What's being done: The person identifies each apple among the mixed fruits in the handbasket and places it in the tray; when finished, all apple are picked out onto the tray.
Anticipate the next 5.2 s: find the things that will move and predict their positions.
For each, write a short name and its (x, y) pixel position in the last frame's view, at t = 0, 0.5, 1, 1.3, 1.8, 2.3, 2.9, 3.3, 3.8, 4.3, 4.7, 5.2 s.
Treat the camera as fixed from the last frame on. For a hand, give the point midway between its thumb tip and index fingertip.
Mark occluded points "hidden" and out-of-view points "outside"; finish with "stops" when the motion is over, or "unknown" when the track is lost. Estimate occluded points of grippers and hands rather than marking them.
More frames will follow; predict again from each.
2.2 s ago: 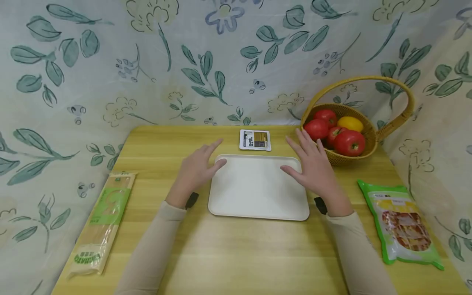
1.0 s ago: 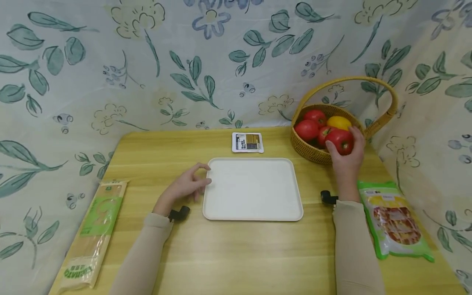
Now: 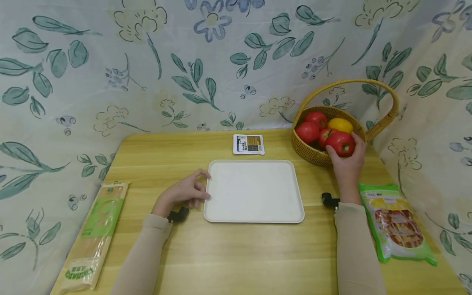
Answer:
red apple: (341, 144) (341, 145) (340, 140) (334, 133) (284, 137) (233, 160) (220, 172) stops
right hand: (344, 139) (344, 139) (344, 135) (339, 130) (288, 132) (232, 156) (218, 170) (220, 167) (267, 138) (327, 122) (334, 125) (334, 129)

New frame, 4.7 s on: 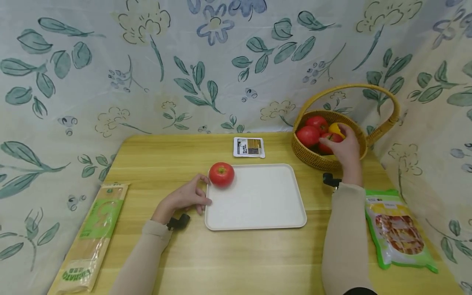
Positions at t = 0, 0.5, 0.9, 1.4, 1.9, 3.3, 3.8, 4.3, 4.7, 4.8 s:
red apple: (329, 143) (329, 143) (330, 142) (330, 142) (331, 141) (293, 148) (269, 170) (266, 174) stops
right hand: (335, 130) (335, 134) (334, 136) (335, 137) (339, 135) (300, 143) (273, 165) (268, 168) (277, 158) (289, 149)

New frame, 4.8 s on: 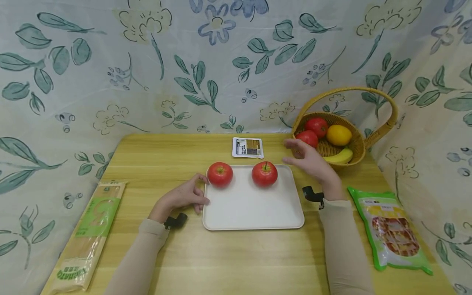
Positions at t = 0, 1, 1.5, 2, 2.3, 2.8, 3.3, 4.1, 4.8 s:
red apple: (308, 139) (306, 139) (307, 138) (307, 138) (308, 141) (315, 141) (316, 140) (270, 151) (229, 194)
right hand: (288, 150) (314, 130) (309, 130) (307, 132) (310, 135) (318, 136) (323, 133) (277, 150) (232, 192)

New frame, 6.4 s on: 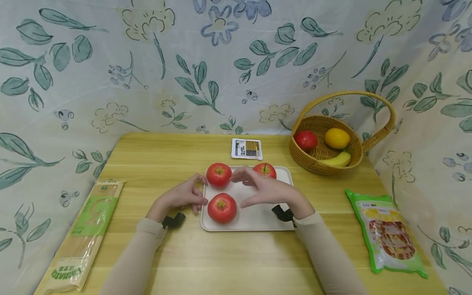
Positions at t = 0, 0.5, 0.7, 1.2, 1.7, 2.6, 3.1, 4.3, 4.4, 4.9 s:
red apple: (305, 141) (305, 141) (305, 141) (305, 141) (305, 139) (313, 135) (313, 135) (315, 136) (311, 139) (289, 158)
right hand: (239, 191) (297, 149) (309, 140) (309, 135) (308, 135) (319, 134) (319, 134) (320, 133) (317, 136) (296, 156)

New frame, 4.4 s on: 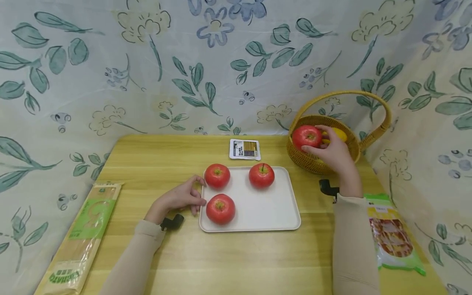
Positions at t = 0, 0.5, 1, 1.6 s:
red apple: (307, 138) (285, 157) (265, 195) (265, 207)
right hand: (314, 136) (294, 155) (271, 192) (269, 205)

